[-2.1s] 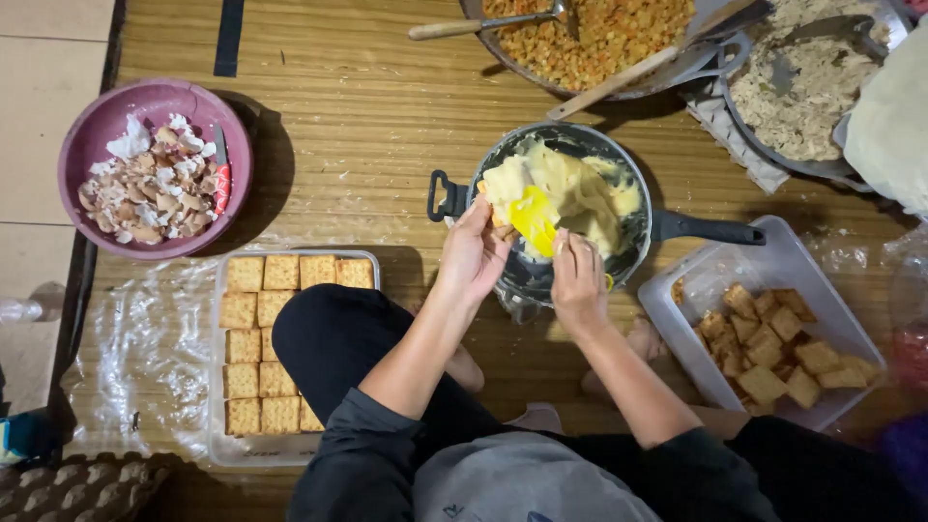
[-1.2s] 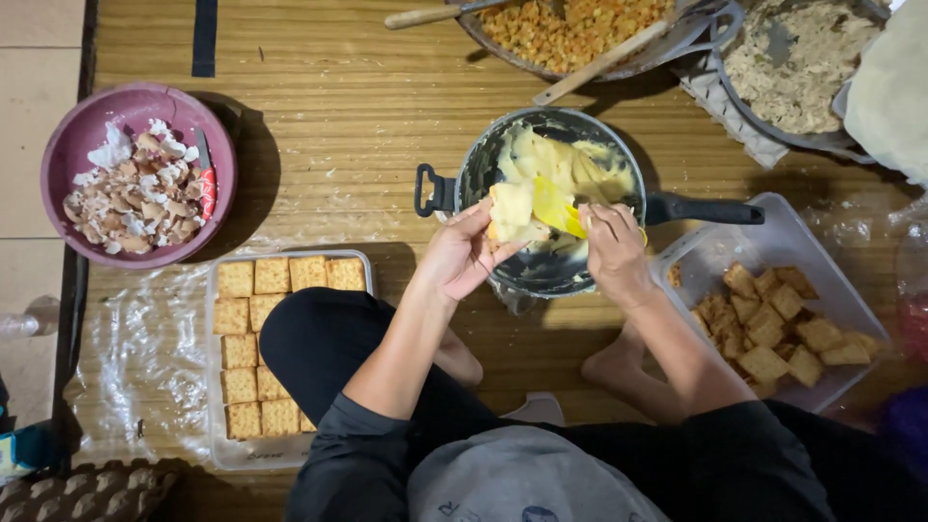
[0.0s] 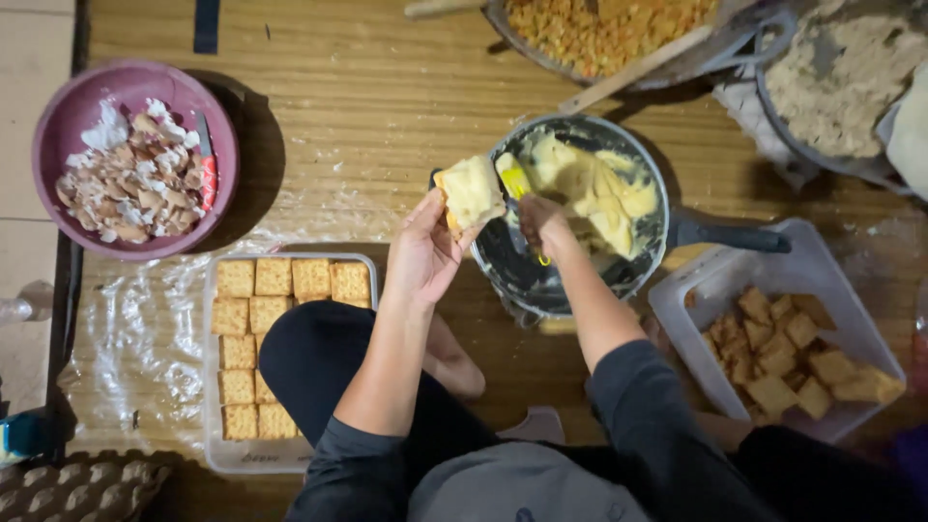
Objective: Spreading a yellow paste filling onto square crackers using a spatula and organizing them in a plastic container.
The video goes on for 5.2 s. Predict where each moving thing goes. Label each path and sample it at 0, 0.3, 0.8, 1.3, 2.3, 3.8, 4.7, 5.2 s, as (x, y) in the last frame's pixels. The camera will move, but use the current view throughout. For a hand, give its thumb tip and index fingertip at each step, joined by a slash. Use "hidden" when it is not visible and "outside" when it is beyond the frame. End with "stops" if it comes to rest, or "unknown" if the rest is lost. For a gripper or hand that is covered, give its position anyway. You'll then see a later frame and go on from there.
yellow spatula: (516, 183) (575, 186) (565, 232) (584, 256) stops
square cracker with yellow paste: (470, 193) (485, 199) (504, 220) (501, 221) (561, 223) (545, 241) (558, 243) (563, 248)
plain square cracker: hidden hidden hidden hidden hidden (614, 250) (562, 270) (567, 270)
left hand: (439, 194)/(454, 178) (455, 203)/(472, 190) (475, 220)/(494, 206) (466, 218)/(483, 213) (518, 202)/(553, 204) (506, 214)/(545, 219) (566, 267)/(553, 231) (583, 298)/(562, 242)
right hand: (527, 196)/(522, 212) (577, 205)/(581, 211) (587, 234)/(591, 231) (684, 249)/(680, 227) (739, 330)/(741, 328) (641, 243)/(650, 231) (563, 280)/(585, 234) (570, 280)/(596, 241)

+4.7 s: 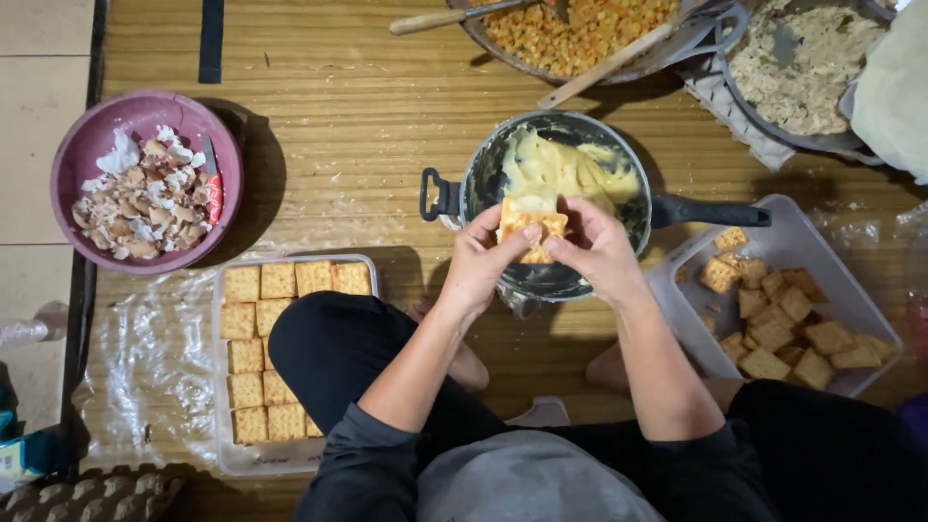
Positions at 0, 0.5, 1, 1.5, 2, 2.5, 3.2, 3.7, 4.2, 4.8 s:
yellow spatula: (567, 240) (567, 240) (567, 240) (567, 240) (567, 240) (567, 240) (568, 248) (552, 238) (582, 218) (577, 221)
plain square cracker: (535, 236) (539, 234) (534, 240) (535, 243) (536, 242) (514, 229) (517, 233) (513, 223) (508, 220) (516, 226)
left hand: (537, 230)/(525, 202) (551, 252)/(531, 207) (537, 236)/(525, 214) (537, 238)/(527, 222) (535, 238)/(528, 224) (523, 227)/(515, 217) (527, 225)/(512, 221) (528, 230)/(509, 202) (515, 229)/(507, 209) (520, 234)/(516, 211)
right hand: (537, 244)/(554, 202) (544, 246)/(565, 209) (537, 247)/(553, 216) (538, 246)/(551, 223) (535, 247)/(551, 227) (621, 218)/(630, 211) (611, 245)/(613, 241) (565, 257)/(572, 243) (584, 233)/(587, 242) (580, 235)/(596, 236)

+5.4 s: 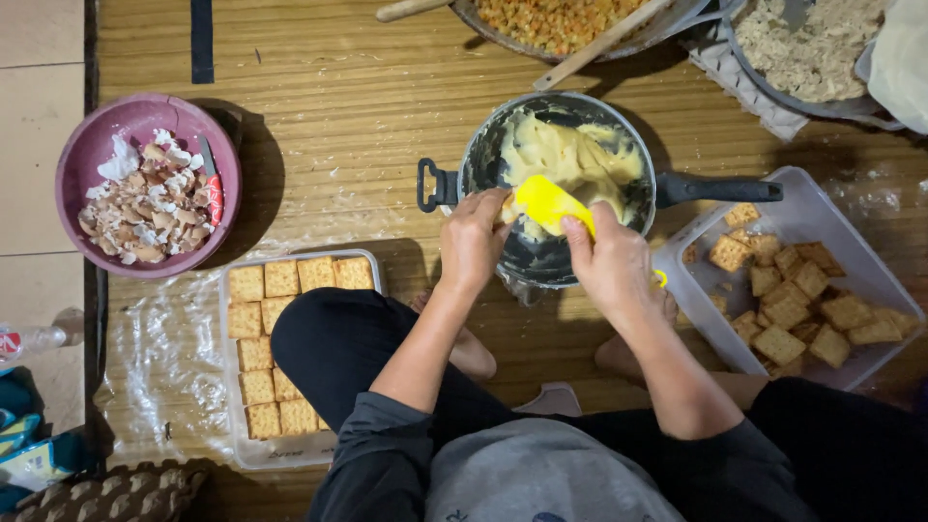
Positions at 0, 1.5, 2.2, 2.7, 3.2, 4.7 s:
yellow spatula: (557, 207) (573, 204) (571, 203) (567, 209) (634, 231) (552, 220)
square cracker with yellow paste: (512, 207) (526, 211) (514, 208) (519, 214) (488, 202) (507, 222)
plain square cracker: (509, 213) (519, 211) (510, 211) (516, 218) (482, 205) (506, 227)
left hand: (514, 218)/(509, 196) (528, 216)/(517, 198) (526, 220)/(515, 196) (531, 220)/(522, 200) (497, 199)/(483, 193) (530, 221)/(519, 197)
right hand: (566, 222)/(586, 224) (577, 214)/(593, 225) (580, 214)/(595, 229) (575, 220)/(593, 231) (642, 234)/(653, 243) (564, 233)/(586, 227)

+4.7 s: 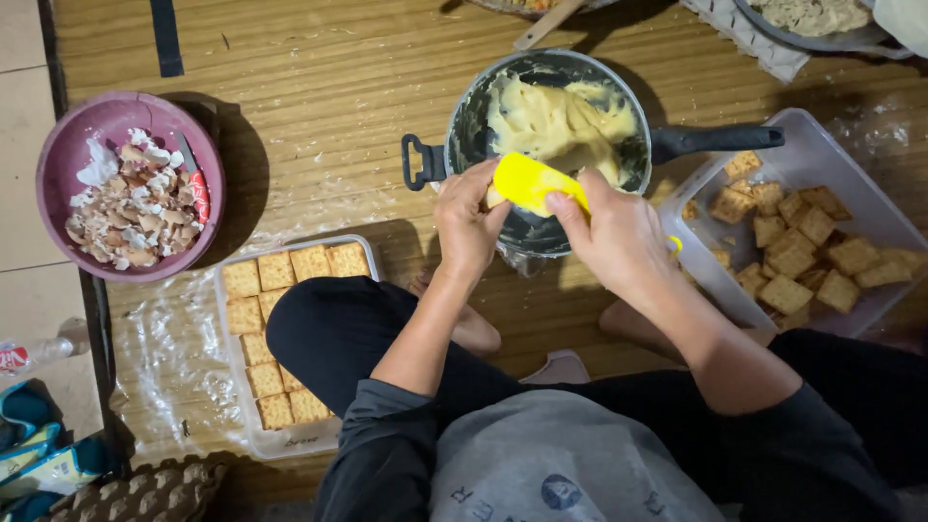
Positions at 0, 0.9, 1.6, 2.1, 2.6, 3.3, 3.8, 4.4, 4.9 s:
yellow spatula: (542, 187) (681, 183) (566, 184) (560, 192) (579, 179) (666, 207) (548, 188) (651, 199) (577, 179)
square cracker with yellow paste: (496, 193) (511, 183) (515, 193) (515, 197) (529, 192) (506, 182) (511, 186) (517, 191) (520, 190)
plain square cracker: (496, 199) (509, 196) (516, 200) (516, 202) (530, 199) (507, 190) (509, 193) (512, 196) (522, 198)
left hand: (520, 190)/(506, 165) (537, 202)/(505, 172) (534, 201)/(521, 177) (535, 201)/(526, 178) (538, 200)/(531, 180) (529, 193)/(504, 171) (524, 198)/(516, 177) (536, 201)/(500, 182) (543, 201)/(530, 175)
right hand: (556, 200)/(579, 191) (688, 197)/(701, 213) (578, 196)/(599, 198) (573, 201)/(596, 206) (591, 188)/(612, 197) (678, 209)/(690, 219) (559, 192)/(582, 198) (656, 211)/(663, 221) (583, 188)/(598, 202)

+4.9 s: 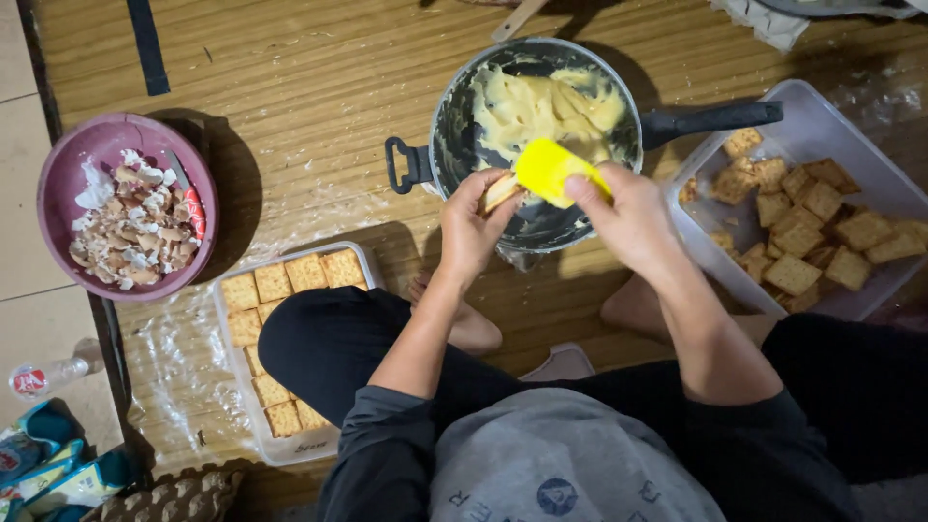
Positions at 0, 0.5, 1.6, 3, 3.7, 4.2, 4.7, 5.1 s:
yellow spatula: (560, 174) (554, 180) (627, 146) (560, 170) (550, 180) (622, 177) (646, 157) (549, 177)
left hand: (526, 199)/(511, 174) (525, 196)/(511, 172) (522, 191)/(506, 168) (521, 199)/(504, 178) (518, 197)/(503, 175) (497, 197)/(484, 173) (498, 194)/(487, 175) (511, 196)/(494, 179)
right hand: (564, 184)/(583, 196) (561, 189)/(581, 197) (627, 164)/(645, 171) (568, 179)/(585, 188) (558, 187)/(576, 199) (622, 188)/(636, 201) (653, 166)/(676, 181) (561, 184)/(584, 191)

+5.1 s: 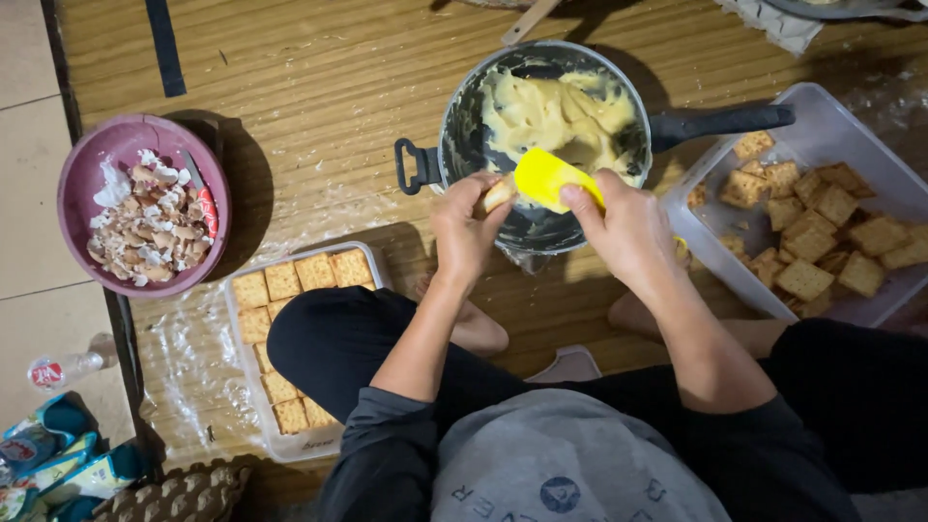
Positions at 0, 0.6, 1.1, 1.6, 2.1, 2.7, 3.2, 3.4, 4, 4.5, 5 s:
yellow spatula: (557, 181) (603, 167) (652, 169) (515, 204) (592, 157) (669, 168) (542, 186) (595, 163) (650, 161) (541, 196) (607, 159)
square cracker with yellow paste: (499, 191) (512, 191) (476, 179) (486, 188) (510, 192) (505, 183) (497, 195) (513, 185) (510, 181) (498, 199) (525, 190)
plain square cracker: (502, 199) (514, 201) (483, 186) (482, 199) (513, 200) (506, 194) (500, 203) (517, 194) (511, 192) (501, 205) (528, 199)
left hand: (519, 200)/(501, 183) (532, 203)/(509, 182) (499, 189)/(463, 159) (497, 198)/(485, 187) (515, 194)/(500, 188) (529, 203)/(503, 174) (522, 197)/(509, 180) (527, 196)/(509, 179) (525, 201)/(504, 171) (518, 201)/(508, 179) (530, 201)/(518, 179)
right hand: (568, 189)/(591, 195) (607, 177)/(627, 179) (659, 179)/(684, 197) (529, 217)/(560, 214) (594, 171)/(618, 175) (674, 179)/(700, 194) (552, 194)/(576, 200) (594, 181)/(620, 191) (655, 177)/(680, 185) (555, 202)/(579, 209) (613, 167)/(635, 180)

